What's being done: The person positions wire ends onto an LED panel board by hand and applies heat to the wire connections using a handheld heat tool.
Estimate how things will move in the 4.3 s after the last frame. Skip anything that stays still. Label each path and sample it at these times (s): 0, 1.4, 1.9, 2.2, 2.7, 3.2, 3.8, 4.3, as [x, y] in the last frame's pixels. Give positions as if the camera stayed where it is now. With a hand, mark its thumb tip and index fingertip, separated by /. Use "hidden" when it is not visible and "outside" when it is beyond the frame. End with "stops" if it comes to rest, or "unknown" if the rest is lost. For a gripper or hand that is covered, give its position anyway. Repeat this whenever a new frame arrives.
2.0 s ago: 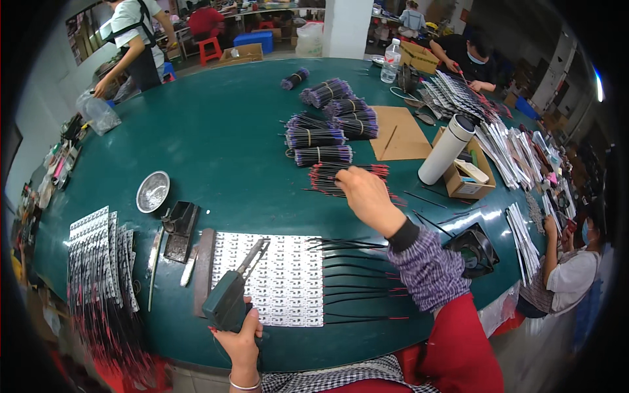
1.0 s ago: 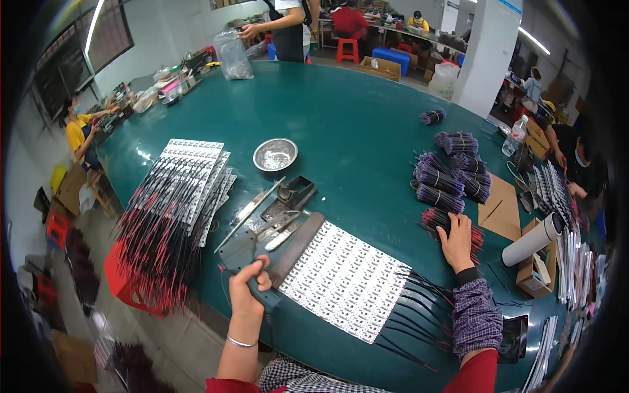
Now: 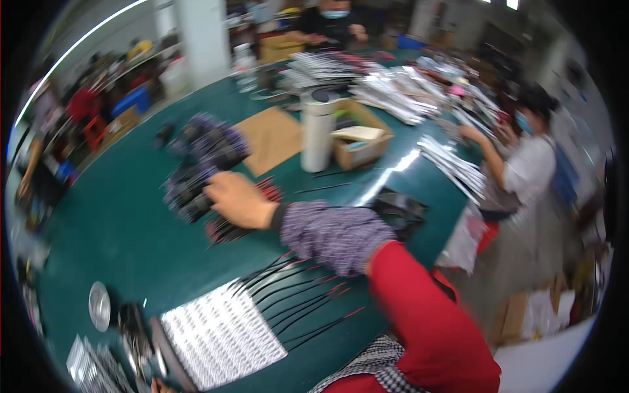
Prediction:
left hand: [149, 388]/[151, 383] [160, 380]/[159, 373] stops
right hand: [213, 210]/[206, 192] [232, 251]/[205, 238] [248, 208]/[230, 203] [248, 209]/[234, 207] [247, 207]/[238, 206] [251, 215]/[233, 212] [245, 212]/[237, 212] [247, 208]/[241, 210]

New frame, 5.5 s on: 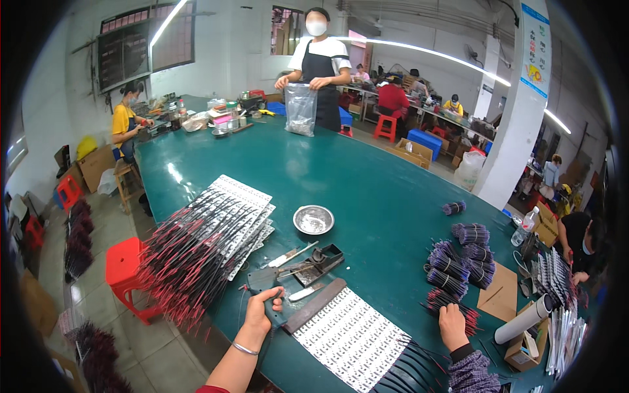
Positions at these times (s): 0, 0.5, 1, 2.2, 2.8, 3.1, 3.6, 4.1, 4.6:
small bunch of red-tipped black wires: hidden hidden hidden [460, 294] [462, 304] [456, 309] [461, 310] [439, 349] [405, 367]
right hand: [445, 319]/[443, 315] [444, 316]/[444, 315] [445, 319]/[445, 314] [436, 311]/[439, 306] [432, 324]/[435, 320] [431, 327]/[434, 323] [429, 326]/[432, 320] [399, 346]/[400, 343] [378, 353]/[379, 350]

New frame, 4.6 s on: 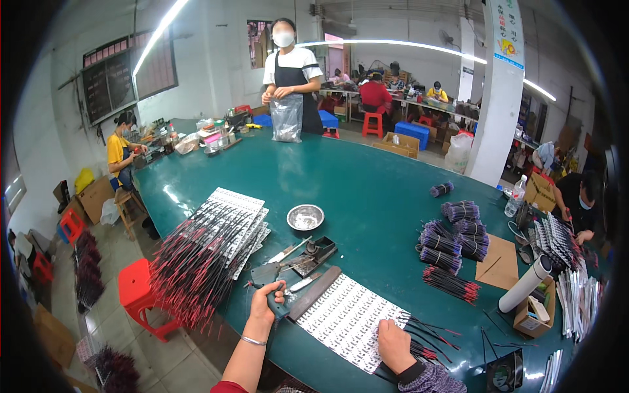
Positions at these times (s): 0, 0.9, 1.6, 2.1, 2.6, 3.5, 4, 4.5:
dark green soldering gun: [266, 275] [223, 142] [276, 261] [281, 251] [294, 254] [341, 308] [342, 320] [341, 326]
small bunch of red-tipped black wires: [411, 345] [415, 345] [340, 331] [397, 355] [422, 343] [430, 334] [427, 330] [424, 330]
left hand: [276, 283]/[282, 282] [258, 179]/[253, 160] [296, 269]/[294, 268] [294, 264]/[293, 262] [312, 272]/[311, 266] [350, 328]/[346, 315] [350, 340]/[347, 324] [348, 345]/[345, 328]
right hand: [382, 334]/[383, 331] [387, 330]/[387, 326] [283, 330]/[280, 326] [380, 348]/[384, 345] [403, 337]/[406, 334] [409, 326]/[415, 325] [406, 322]/[410, 322] [400, 320]/[405, 318]

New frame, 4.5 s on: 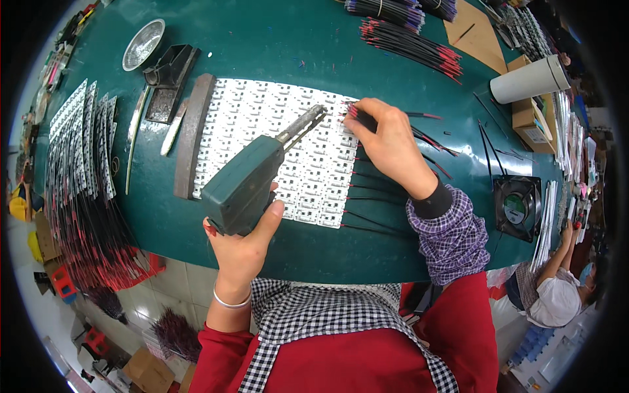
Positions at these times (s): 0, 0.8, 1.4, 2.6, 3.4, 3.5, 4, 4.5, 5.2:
dark green soldering gun: [251, 177] [260, 185] [273, 179] [254, 187] [241, 196] [242, 197] [257, 195] [260, 195] [264, 195]
small bunch of red-tipped black wires: [398, 131] [396, 128] [394, 126] [393, 125] [390, 157] [388, 156] [388, 155] [388, 155] [385, 151]
left hand: [279, 205]/[260, 176] [284, 211]/[272, 193] [291, 205]/[283, 200] [282, 213]/[272, 204] [272, 221]/[255, 197] [272, 223]/[257, 199] [280, 222]/[266, 198] unknown
right hand: [350, 119]/[357, 113] [349, 122]/[358, 127] [351, 118]/[357, 124] [347, 120]/[354, 121] [351, 135]/[351, 125] [349, 135]/[350, 125] [346, 136]/[351, 128] [346, 135]/[351, 128] [345, 132]/[346, 131]

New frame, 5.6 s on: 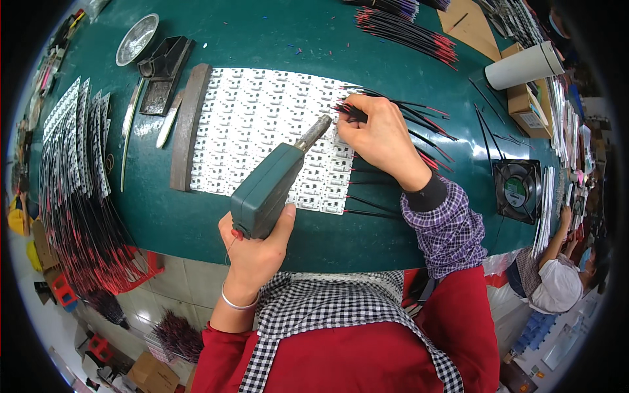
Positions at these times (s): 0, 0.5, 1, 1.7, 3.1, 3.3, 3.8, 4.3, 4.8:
dark green soldering gun: [272, 181] [262, 185] [274, 183] [243, 193] [264, 198] [269, 200] [244, 207] [256, 209] [256, 210]
small bunch of red-tipped black wires: [385, 136] [385, 133] [386, 126] [390, 144] [390, 146] [389, 146] [391, 150] [389, 162] [388, 162]
left hand: [292, 211]/[282, 194] [286, 211]/[279, 209] [290, 211]/[284, 207] [274, 220]/[258, 196] [284, 226]/[274, 208] [288, 226]/[279, 215] [272, 230]/[258, 212] [279, 233]/[266, 215] [282, 234]/[271, 220]
right hand: [348, 120]/[346, 117] [346, 120]/[350, 114] [347, 119]/[350, 116] [366, 133]/[359, 118] [345, 134]/[350, 126] [344, 133]/[348, 124] [352, 131]/[353, 116] [346, 147]/[349, 138] [344, 149]/[348, 139]

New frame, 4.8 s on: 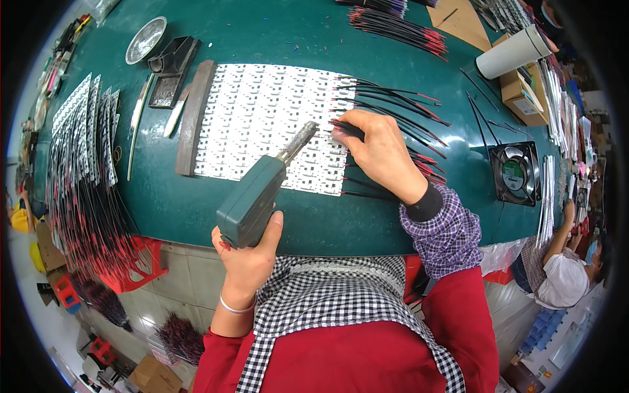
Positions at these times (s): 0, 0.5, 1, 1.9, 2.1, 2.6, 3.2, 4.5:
dark green soldering gun: [257, 192] [267, 192] [262, 194] [239, 206] [242, 206] [261, 205] [254, 211] [251, 220]
small bunch of red-tipped black wires: [383, 146] [383, 146] [383, 142] [392, 132] [385, 159] [381, 159] [382, 157] [380, 168]
left hand: [281, 215]/[270, 201] [285, 220]/[272, 209] [282, 217]/[274, 209] [269, 227]/[253, 205] [269, 228]/[255, 207] [281, 230]/[269, 212] [277, 231]/[266, 224] [271, 242]/[257, 221]
right hand: [341, 135]/[344, 126] [341, 135]/[344, 128] [340, 130]/[344, 126] [358, 124]/[356, 116] [346, 145]/[346, 136] [339, 146]/[342, 140] [338, 144]/[345, 140] [339, 161]/[342, 153]

